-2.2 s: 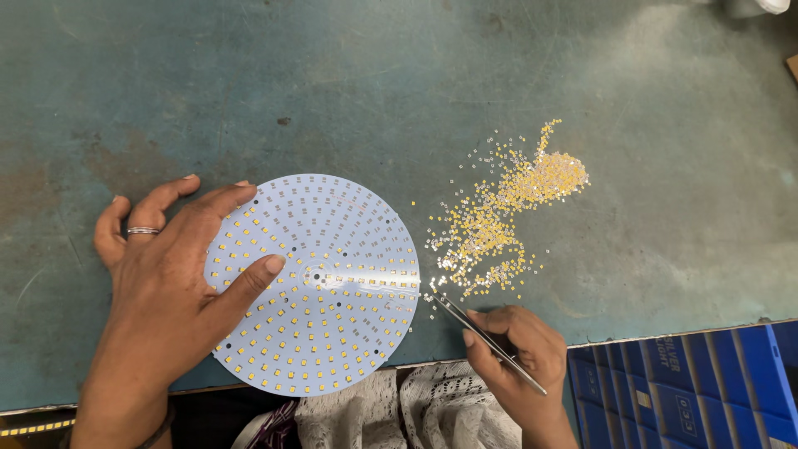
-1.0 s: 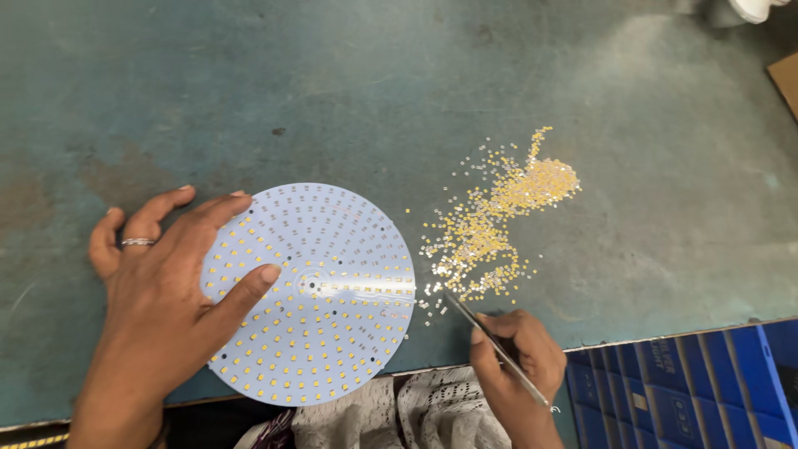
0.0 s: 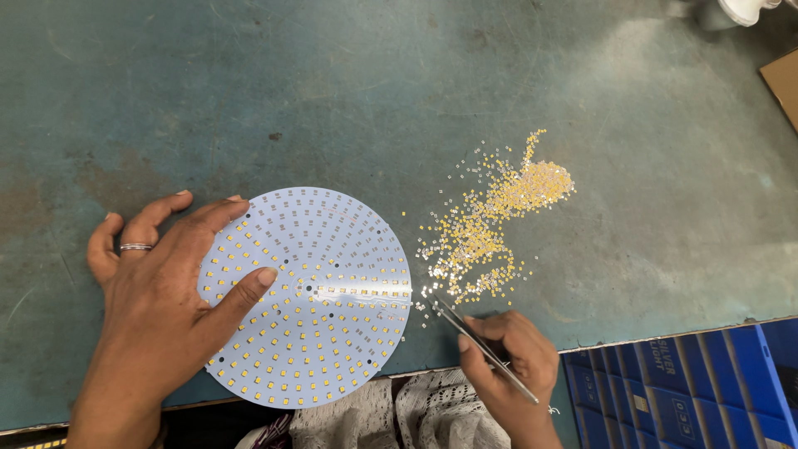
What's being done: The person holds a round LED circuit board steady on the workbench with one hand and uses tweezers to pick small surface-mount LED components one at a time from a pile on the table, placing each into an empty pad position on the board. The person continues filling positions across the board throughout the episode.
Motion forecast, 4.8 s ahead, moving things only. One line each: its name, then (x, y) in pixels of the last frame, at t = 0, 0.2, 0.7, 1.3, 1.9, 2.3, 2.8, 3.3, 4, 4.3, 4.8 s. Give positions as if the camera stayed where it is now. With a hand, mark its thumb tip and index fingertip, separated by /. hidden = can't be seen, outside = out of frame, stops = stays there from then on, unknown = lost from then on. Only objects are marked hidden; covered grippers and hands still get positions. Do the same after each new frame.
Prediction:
metal tweezers: (489, 353) (487, 342) (495, 345) (434, 416) (443, 409) (488, 373) (493, 374) (490, 374) (419, 389) (439, 392) (481, 363)
round white LED circuit board: (304, 296) (303, 295) (308, 285) (304, 303) (296, 307) (290, 308) (285, 308) (285, 307) (300, 306) (296, 310) (290, 311)
left hand: (272, 275)/(240, 212) (269, 274)/(237, 210) (275, 266)/(243, 202) (272, 271)/(241, 206) (263, 284)/(231, 218) (256, 287)/(222, 222) (249, 287)/(217, 220) (251, 287)/(218, 220) (263, 283)/(231, 219) (259, 288)/(227, 223) (253, 290)/(221, 227)
right hand: (463, 331)/(478, 332) (466, 323)/(483, 325) (470, 326)/(484, 324) (413, 377)/(431, 376) (415, 391)/(433, 391) (470, 350)/(486, 350) (466, 354)/(488, 358) (465, 354)/(485, 358) (392, 380)/(408, 369) (408, 379)/(426, 372) (457, 348)/(476, 349)

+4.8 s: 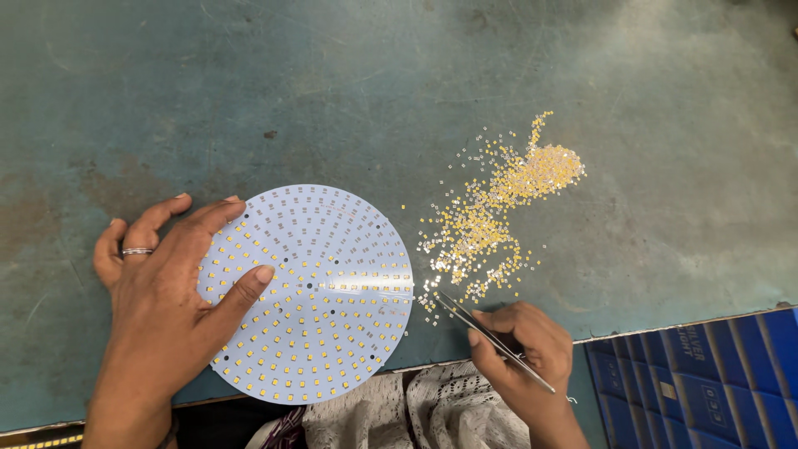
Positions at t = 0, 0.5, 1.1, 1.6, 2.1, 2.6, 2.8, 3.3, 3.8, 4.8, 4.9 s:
metal tweezers: (495, 342) (489, 350) (440, 377) (426, 375) (445, 382) (492, 356) (486, 351) (472, 375) (439, 392) (375, 363) (417, 352)
round white LED circuit board: (305, 293) (306, 292) (306, 289) (304, 288) (304, 290) (305, 291) (305, 291) (304, 289) (303, 288) (249, 280) (249, 280)
left hand: (270, 273)/(236, 214) (272, 270)/(239, 207) (276, 266)/(243, 206) (277, 265)/(244, 204) (274, 269)/(240, 206) (272, 269)/(238, 209) (271, 269)/(237, 209) (272, 267)/(241, 204) (274, 265)/(241, 205) (111, 220)/(57, 174) (112, 204)/(71, 156)
right hand: (471, 327)/(490, 328) (461, 334)/(479, 336) (416, 365)/(429, 358) (404, 358)/(413, 347) (414, 360)/(429, 352) (470, 339)/(489, 343) (465, 336)/(485, 335) (445, 358)/(464, 358) (415, 379)/(434, 377) (375, 366)/(368, 355) (416, 360)/(403, 346)

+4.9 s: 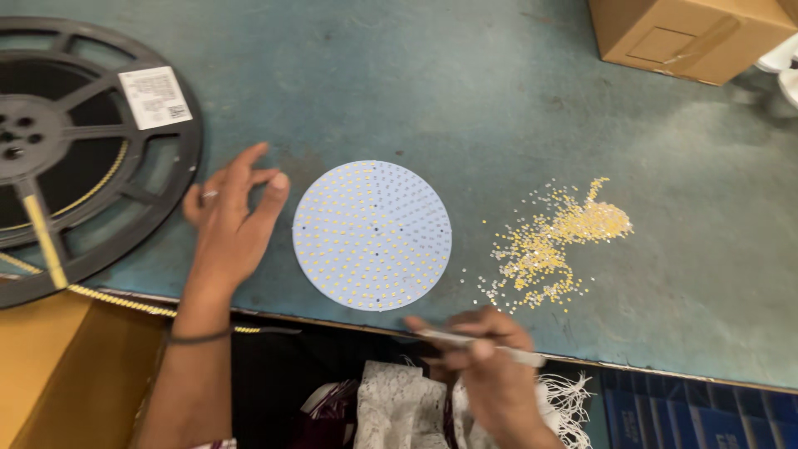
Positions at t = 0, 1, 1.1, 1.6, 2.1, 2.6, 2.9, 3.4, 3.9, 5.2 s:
metal tweezers: (480, 345) (652, 281) (651, 284) (639, 284) (641, 305) (635, 341) (534, 395) (530, 381) (483, 366) (531, 377)
left hand: (285, 185)/(263, 150) (267, 199)/(227, 169) (260, 199)/(223, 167) (210, 158)/(204, 143) (315, 88)/(327, 109) (396, 147)/(403, 155) (389, 144)/(398, 159) (396, 145)/(402, 158) (425, 150)/(418, 167) (402, 175)/(411, 181)
right hand: (479, 349)/(467, 340) (643, 265)/(634, 256) (639, 268)/(634, 259) (623, 275)/(629, 266) (624, 292)/(631, 291) (626, 331)/(622, 332) (514, 376)/(532, 382) (511, 367)/(530, 366) (461, 351)/(474, 351) (512, 360)/(525, 360)

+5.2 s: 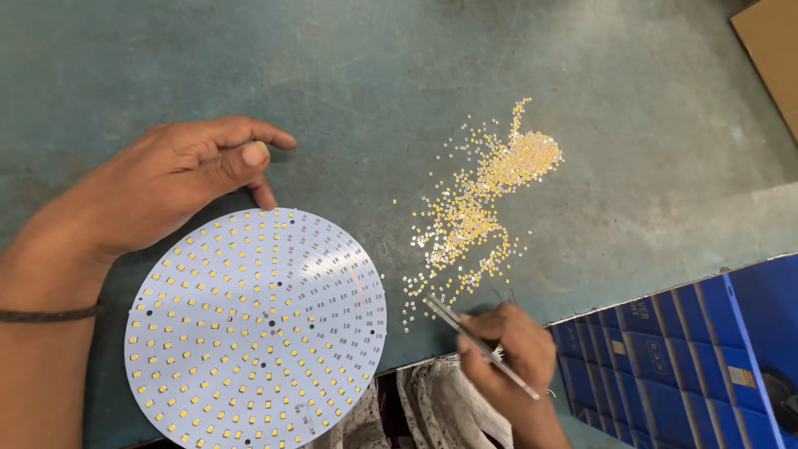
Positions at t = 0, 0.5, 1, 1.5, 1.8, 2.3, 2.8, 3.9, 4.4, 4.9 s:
metal tweezers: (483, 347) (491, 337) (415, 357) (445, 348) (507, 329) (480, 328) (483, 327) (499, 318) (468, 341) (435, 338)
left hand: (261, 158)/(286, 153) (266, 157)/(289, 150) (299, 160)/(312, 148) (295, 162)/(312, 151) (282, 170)/(303, 155) (274, 173)/(296, 161) (284, 173)/(304, 155) (284, 174)/(301, 157) (291, 169)/(307, 152) (297, 165)/(309, 154)
right hand: (461, 334)/(473, 330) (464, 322)/(481, 318) (390, 359)/(404, 343) (418, 348)/(425, 331) (481, 315)/(490, 310) (454, 319)/(471, 312) (457, 318)/(470, 309) (474, 307)/(483, 300) (439, 340)/(454, 332) (412, 343)/(422, 330)

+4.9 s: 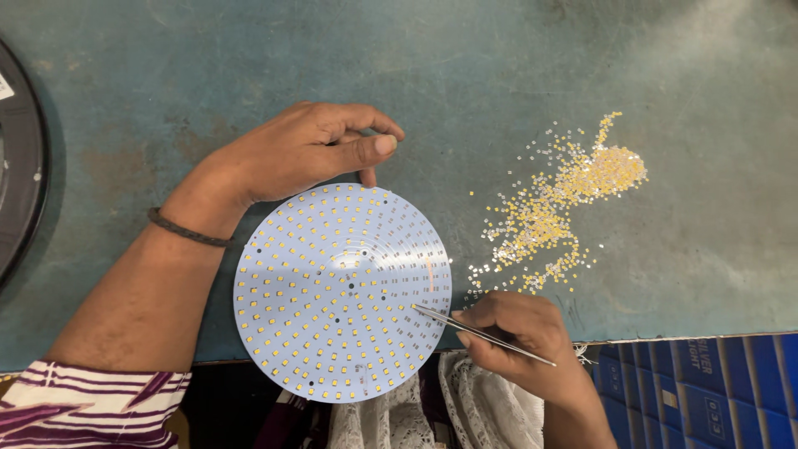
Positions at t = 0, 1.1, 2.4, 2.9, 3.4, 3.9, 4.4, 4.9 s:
metal tweezers: (485, 335) (543, 324) (518, 320) (555, 325) (556, 323) (509, 331) (569, 339) (560, 335)
left hand: (389, 150)/(395, 142) (378, 158)/(388, 145) (392, 153)/(397, 143) (382, 160)/(391, 143) (387, 158)/(398, 142) (395, 154)/(398, 144) (376, 158)/(388, 145) (373, 161)/(385, 146)
right hand: (462, 336)/(472, 326) (517, 313)/(530, 307) (493, 324)/(500, 312) (528, 323)/(538, 311) (530, 316)/(541, 313) (484, 333)/(497, 324) (547, 331)/(559, 330) (537, 328)/(548, 324)

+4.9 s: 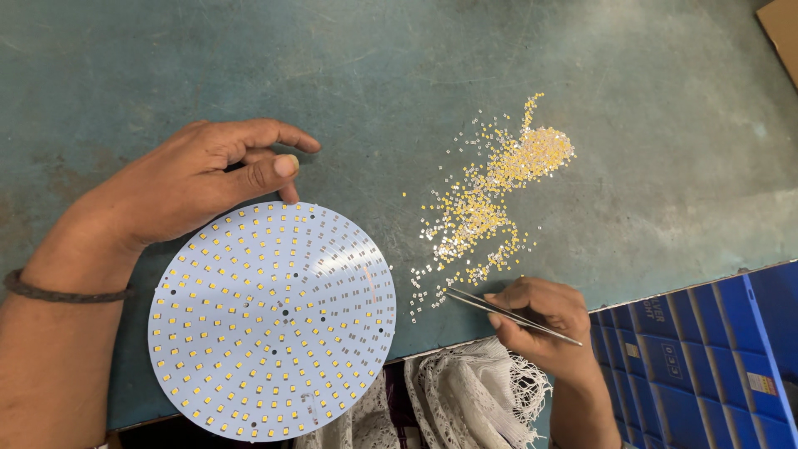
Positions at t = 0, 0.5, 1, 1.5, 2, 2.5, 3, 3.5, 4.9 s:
metal tweezers: (514, 317) (478, 347) (429, 384) (518, 326) (514, 325) (443, 393) (452, 381) (510, 327) (506, 343)
left hand: (293, 171)/(311, 152) (307, 162)/(320, 148) (321, 153)/(329, 148) (297, 173)/(314, 153) (289, 175)/(307, 158) (311, 160)/(322, 147) (306, 167)/(319, 149) (289, 175)/(307, 158) (280, 175)/(301, 158)
right hand: (492, 313)/(502, 308) (449, 340)/(466, 335) (403, 369)/(419, 365) (496, 305)/(504, 302) (492, 307)/(505, 309) (416, 382)/(432, 377) (424, 369)/(442, 366) (487, 313)/(502, 313) (482, 328)/(500, 330)

